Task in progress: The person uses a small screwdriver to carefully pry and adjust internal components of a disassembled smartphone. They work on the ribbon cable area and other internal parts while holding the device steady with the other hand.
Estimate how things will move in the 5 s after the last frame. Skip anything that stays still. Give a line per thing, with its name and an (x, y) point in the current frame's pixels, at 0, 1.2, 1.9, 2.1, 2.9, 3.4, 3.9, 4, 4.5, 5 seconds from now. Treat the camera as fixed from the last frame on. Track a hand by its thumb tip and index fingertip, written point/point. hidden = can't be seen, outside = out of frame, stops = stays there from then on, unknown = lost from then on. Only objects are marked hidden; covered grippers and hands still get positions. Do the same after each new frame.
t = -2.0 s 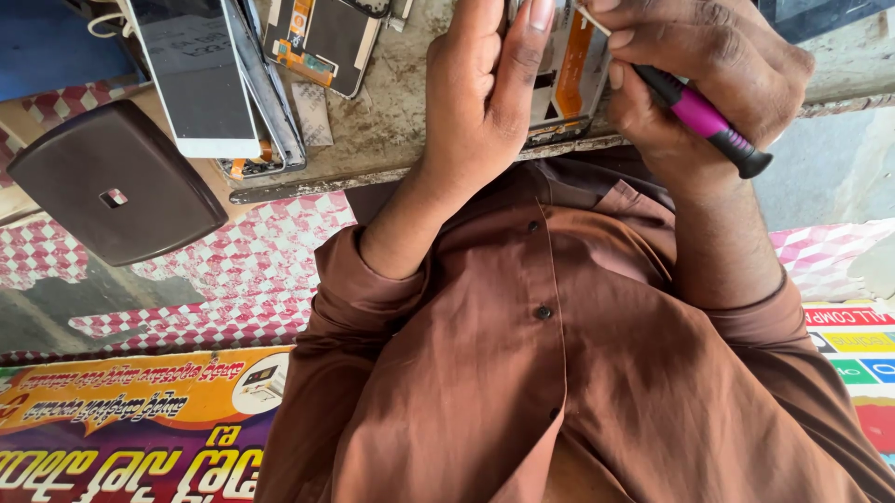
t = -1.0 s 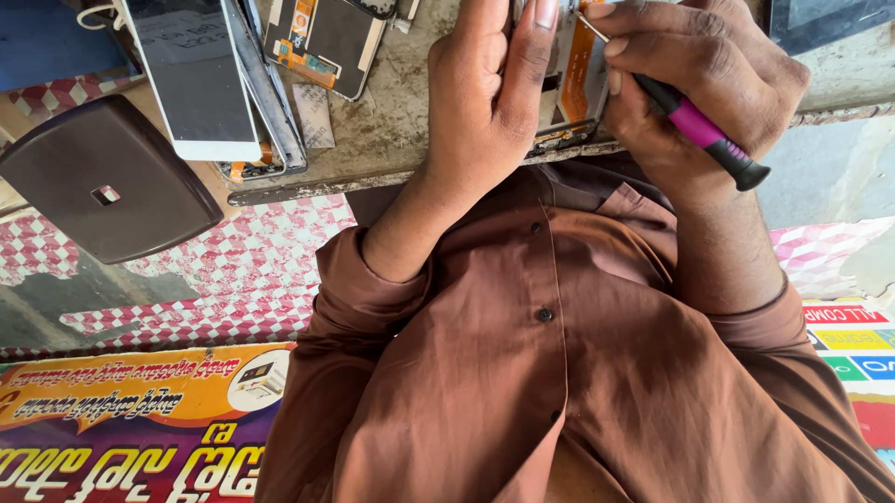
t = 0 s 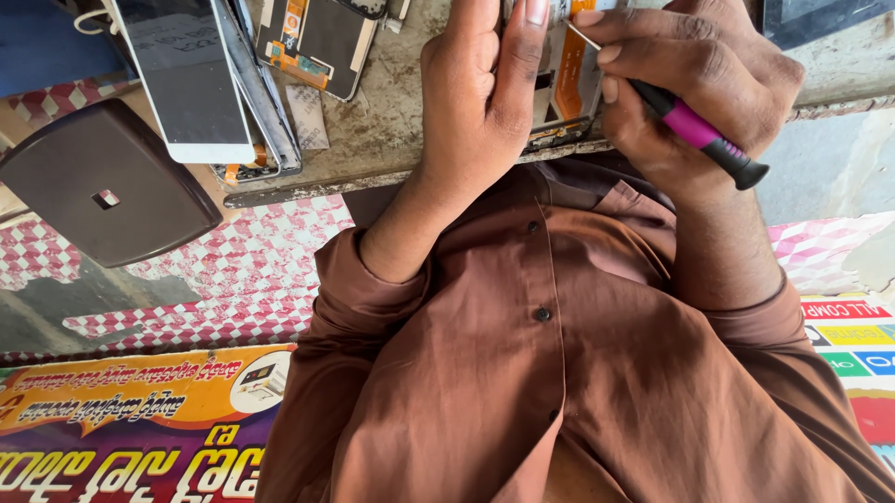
left hand: (536, 10)/outside (539, 6)/outside (536, 7)/outside (535, 7)/outside (540, 4)/outside (540, 4)/outside stops
right hand: (618, 59)/(626, 59) (617, 54)/(624, 49) (618, 61)/(617, 64) (624, 57)/(618, 64) (613, 56)/(618, 59) (604, 55)/(613, 56) (604, 58)/(615, 54) (595, 60)/(616, 59) (604, 78)/(619, 63) (621, 51)/(629, 51)

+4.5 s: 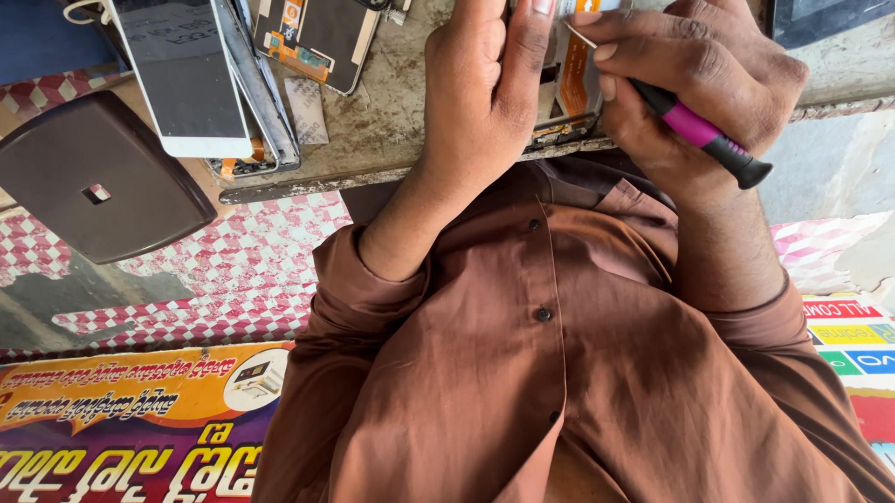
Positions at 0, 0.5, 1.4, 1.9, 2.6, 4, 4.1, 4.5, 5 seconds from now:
black and magenta screwdriver: (671, 110) (679, 100) (683, 101) (681, 103) (682, 103) (689, 105) (693, 101) (697, 94) (689, 100)
left hand: outside outside (548, 5)/(541, 8) (546, 5)/(538, 11) (545, 7)/(537, 13) (547, 12)/(535, 29) (548, 13)/(537, 26) (548, 8)/(530, 32) (544, 7)/(536, 12)
right hand: (605, 73)/(620, 57) (622, 45)/(631, 45) (626, 43)/(633, 47) (622, 45)/(630, 44) (621, 42)/(632, 47) (626, 42)/(633, 44) stops

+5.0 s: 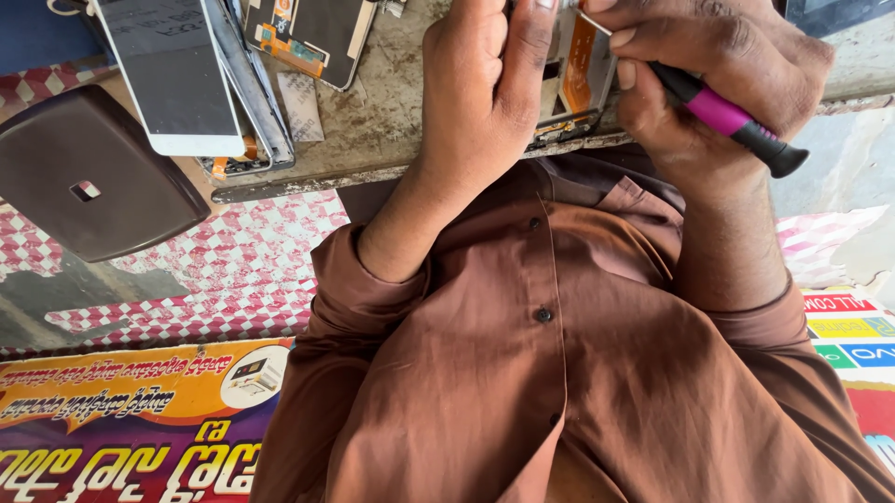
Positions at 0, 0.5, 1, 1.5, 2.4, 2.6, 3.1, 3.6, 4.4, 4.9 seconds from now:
left hand: outside/(536, 4) outside/(533, 16) (544, 0)/(529, 22) (548, 2)/(530, 22) (548, 2)/(522, 36) stops
right hand: (634, 32)/(635, 38) (626, 40)/(630, 41) (628, 43)/(632, 44) (630, 46)/(632, 41) (635, 52)/(636, 42) (638, 50)/(639, 40) (634, 58)/(637, 44) stops

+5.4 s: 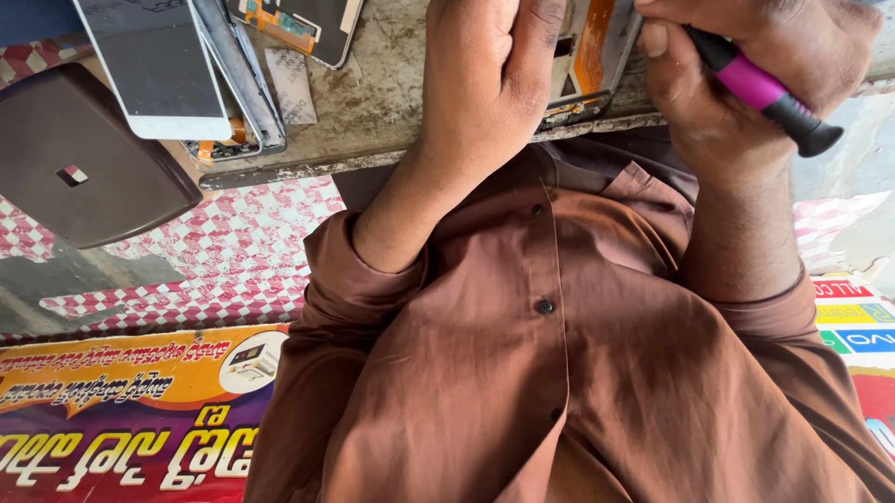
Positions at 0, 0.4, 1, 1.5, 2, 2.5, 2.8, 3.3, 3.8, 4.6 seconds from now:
black and magenta screwdriver: (729, 68) (729, 68) (724, 70) (734, 91) (726, 87) (757, 73) (741, 83) (736, 79) (762, 115) (733, 127)
disassembled smartphone with orange ribbon cable: (580, 6) (579, 2) (578, 11) outside outside outside outside outside outside outside
left hand: outside/(530, 20) outside/(531, 15) outside/(526, 34) outside outside outside outside outside outside outside
right hand: (657, 33)/(658, 17) (658, 38)/(651, 20) (651, 33)/(648, 22) (658, 54)/(663, 30) (639, 28)/(657, 14) (669, 18)/outside (644, 31)/(662, 8) (639, 34)/outside (665, 76)/(696, 41) (645, 64)/(681, 41)

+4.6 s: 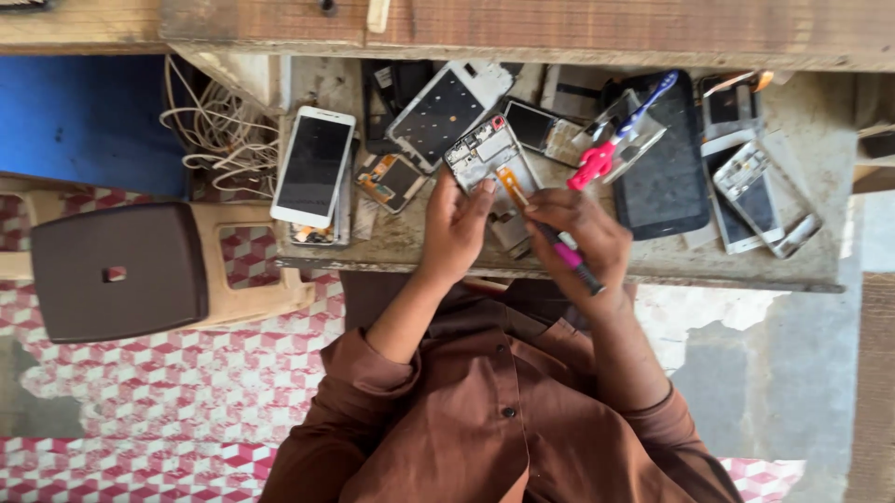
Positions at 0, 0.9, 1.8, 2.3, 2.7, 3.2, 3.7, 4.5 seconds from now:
black and magenta screwdriver: (558, 246) (566, 267) (565, 259) (571, 259) (570, 261) (568, 261) (573, 261) (576, 257)
disassembled smartphone with orange ribbon cable: (501, 184) (505, 210) stops
left hand: (485, 189)/(479, 162) (498, 218)/(500, 209) (497, 214)/(499, 192) (500, 215)/(505, 192) stops
right hand: (527, 222)/(534, 211) (528, 247)/(532, 238) (526, 233)/(532, 224) (533, 234)/(536, 224) stops

